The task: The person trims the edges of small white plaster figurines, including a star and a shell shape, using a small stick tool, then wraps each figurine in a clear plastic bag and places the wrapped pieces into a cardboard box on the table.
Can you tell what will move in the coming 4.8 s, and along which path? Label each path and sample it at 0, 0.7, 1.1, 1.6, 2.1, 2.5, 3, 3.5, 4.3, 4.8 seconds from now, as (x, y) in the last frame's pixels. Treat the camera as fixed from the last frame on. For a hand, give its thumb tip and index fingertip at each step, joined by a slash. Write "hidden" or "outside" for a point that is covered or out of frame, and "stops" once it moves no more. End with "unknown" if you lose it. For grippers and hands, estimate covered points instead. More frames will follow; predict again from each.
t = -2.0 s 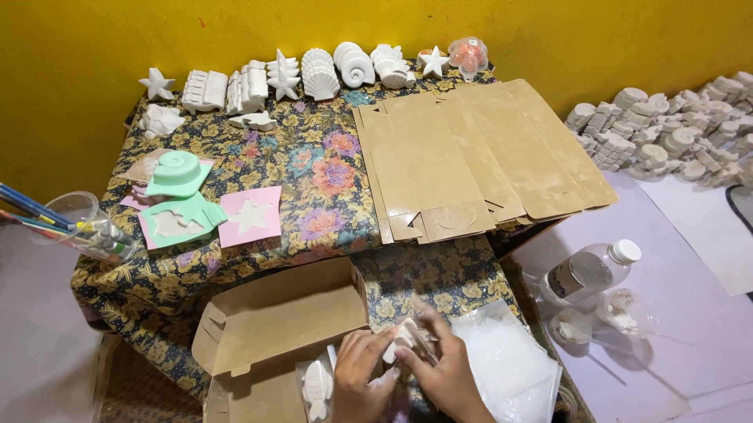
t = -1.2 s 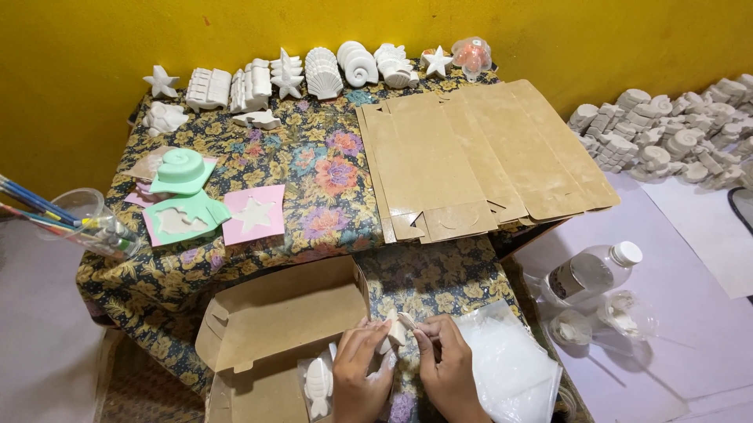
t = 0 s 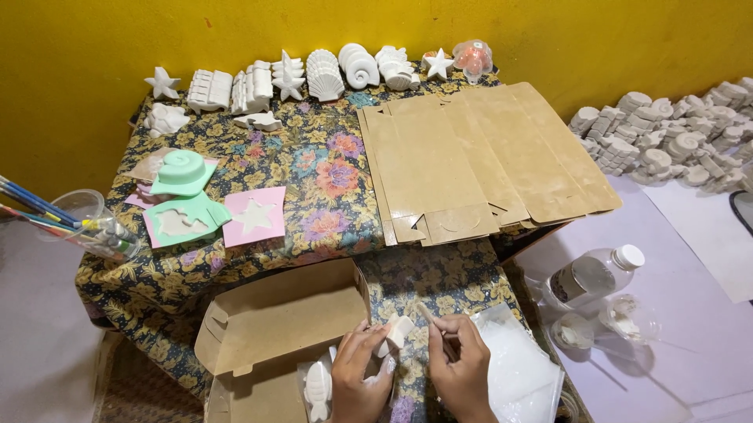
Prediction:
small stick tool: (428, 316) (402, 337) (425, 347) (411, 335) (410, 330) (413, 326) (407, 334) (402, 336) (399, 342) (404, 334)
right hand: (432, 330)/(433, 329) (406, 347)/(410, 355) (393, 353)/(403, 317) (416, 340)/(412, 345) (418, 341)/(418, 341) (421, 337)/(422, 338) (416, 346)/(418, 352) (409, 346)/(410, 354) (405, 350)/(409, 362) (408, 344)/(411, 354)

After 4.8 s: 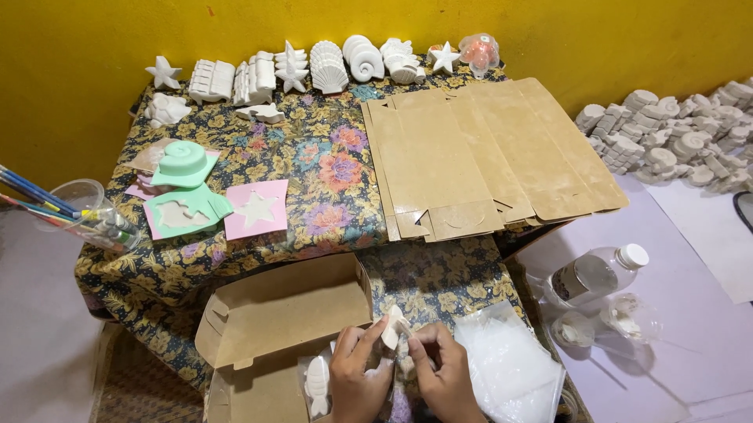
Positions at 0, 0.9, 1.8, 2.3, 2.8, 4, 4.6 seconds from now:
small stick tool: (407, 330) (400, 335) (401, 333) (426, 325) (438, 347) (402, 332) (416, 323)
left hand: (381, 349)/(383, 316) (373, 356)/(383, 331) (377, 357)/(382, 332) (388, 352)/(387, 318) stops
right hand: (411, 340)/(414, 350) (405, 346)/(407, 353) (407, 346)/(411, 350) (429, 336)/(428, 346) (402, 354)/(427, 331) (412, 343)/(412, 345) (422, 336)/(424, 339)

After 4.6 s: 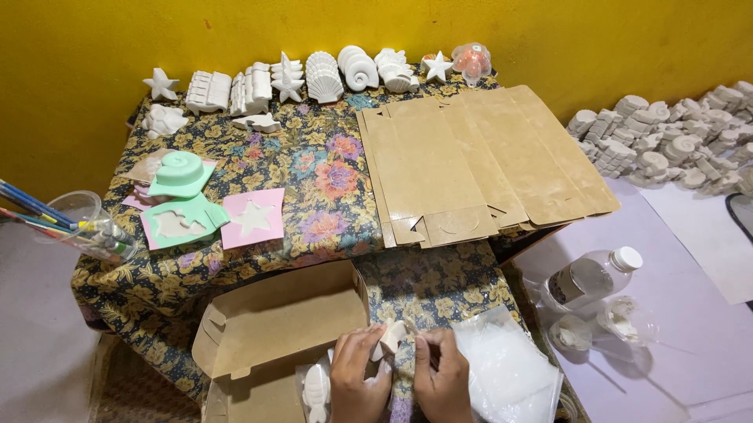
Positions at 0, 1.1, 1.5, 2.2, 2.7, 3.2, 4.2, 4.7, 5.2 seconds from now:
small stick tool: (413, 329) (419, 326) (395, 344) (398, 339) (422, 351) (412, 332) (405, 334) (429, 320) (397, 342)
left hand: (377, 357)/(383, 327) (372, 360)/(375, 323) (381, 356)/(377, 324) (382, 354)/(384, 326) (393, 360)/(392, 332) (383, 356)/(382, 329) stops
right hand: (419, 342)/(422, 345) (424, 336)/(420, 327) (401, 353)/(400, 358) (404, 348)/(406, 355) (388, 365)/(397, 322) (421, 346)/(421, 345) (411, 348)/(415, 352) (434, 333)/(432, 340) (402, 354)/(404, 360)

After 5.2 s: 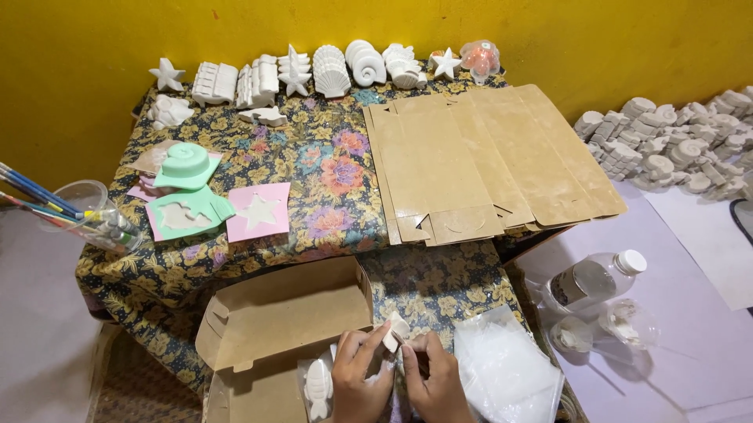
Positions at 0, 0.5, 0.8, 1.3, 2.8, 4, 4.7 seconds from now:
small stick tool: (400, 338) (406, 334) (385, 358) (401, 337) (424, 327) (419, 322) (428, 340)
left hand: (380, 350)/(386, 322) (385, 348)/(388, 322) (387, 353)/(387, 324) (384, 349)/(390, 324) (386, 349)/(384, 323) (388, 354)/(391, 328) (385, 365)/(395, 328)
right hand: (405, 350)/(406, 356) (410, 348)/(412, 359) (395, 366)/(399, 372) (408, 347)/(415, 355) (433, 332)/(424, 329) (425, 332)/(428, 344) (404, 340)/(404, 318)

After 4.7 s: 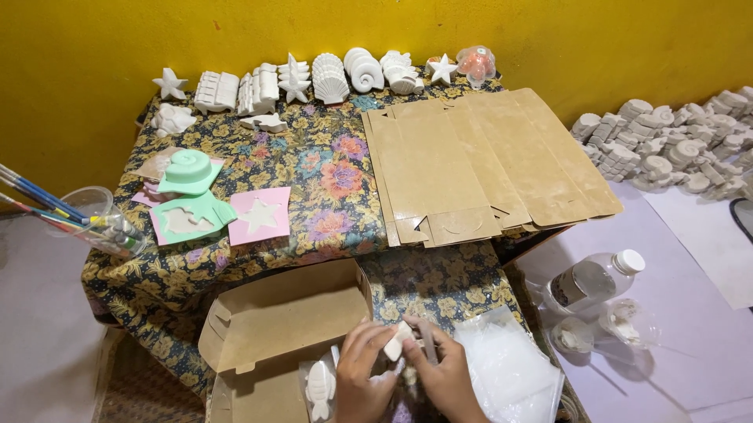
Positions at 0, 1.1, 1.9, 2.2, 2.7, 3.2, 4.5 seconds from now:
small stick tool: (427, 341) (411, 326) (397, 338) (415, 337) (401, 340) (410, 330) (402, 341)
right hand: (403, 341)/(403, 319) (416, 338)/(418, 338) (402, 350)/(406, 355) (414, 349)/(415, 355) (408, 352)/(415, 358) (415, 344)/(419, 342) (410, 349)/(411, 352)

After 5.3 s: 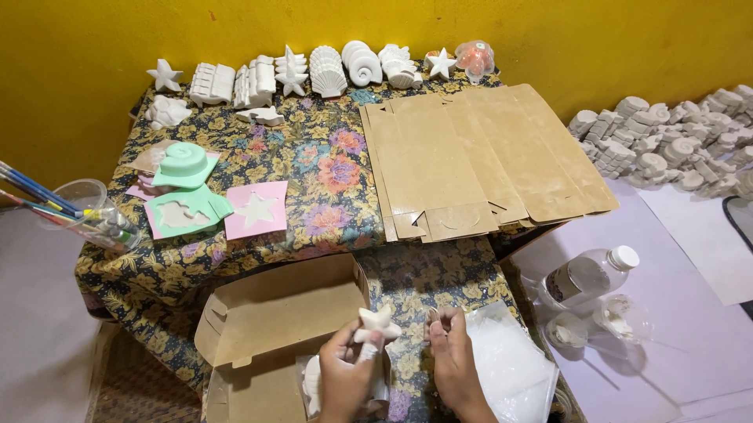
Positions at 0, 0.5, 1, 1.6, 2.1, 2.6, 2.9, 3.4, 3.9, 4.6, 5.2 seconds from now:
white plaster star figurine: (378, 325) (388, 333) (392, 333) (397, 334) (389, 329) (390, 333) (394, 338) (388, 336) (384, 333) (382, 341) (386, 360)
small stick tool: (433, 317) (405, 335) (423, 325) (436, 340) (402, 329) (409, 328) (427, 348) (412, 331) (410, 323) (411, 334) (408, 330)
left hand: (382, 335)/(376, 317) (388, 340)/(389, 324) (392, 340)/(387, 321) (400, 352)/(401, 332) (393, 341)/(391, 327) (392, 342)/(392, 330) (393, 343)/(395, 338) (393, 338)/(397, 335) (398, 342)/(394, 334) (387, 339)/(387, 345) (390, 354)/(391, 352)
right hand: (436, 323)/(430, 325) (415, 341)/(421, 349) (424, 332)/(427, 339) (407, 342)/(409, 329) (411, 337)/(415, 343) (418, 337)/(421, 347) (397, 350)/(399, 319) (421, 337)/(418, 338) (420, 334)/(421, 341) (417, 340)/(420, 343) (414, 337)/(418, 347)

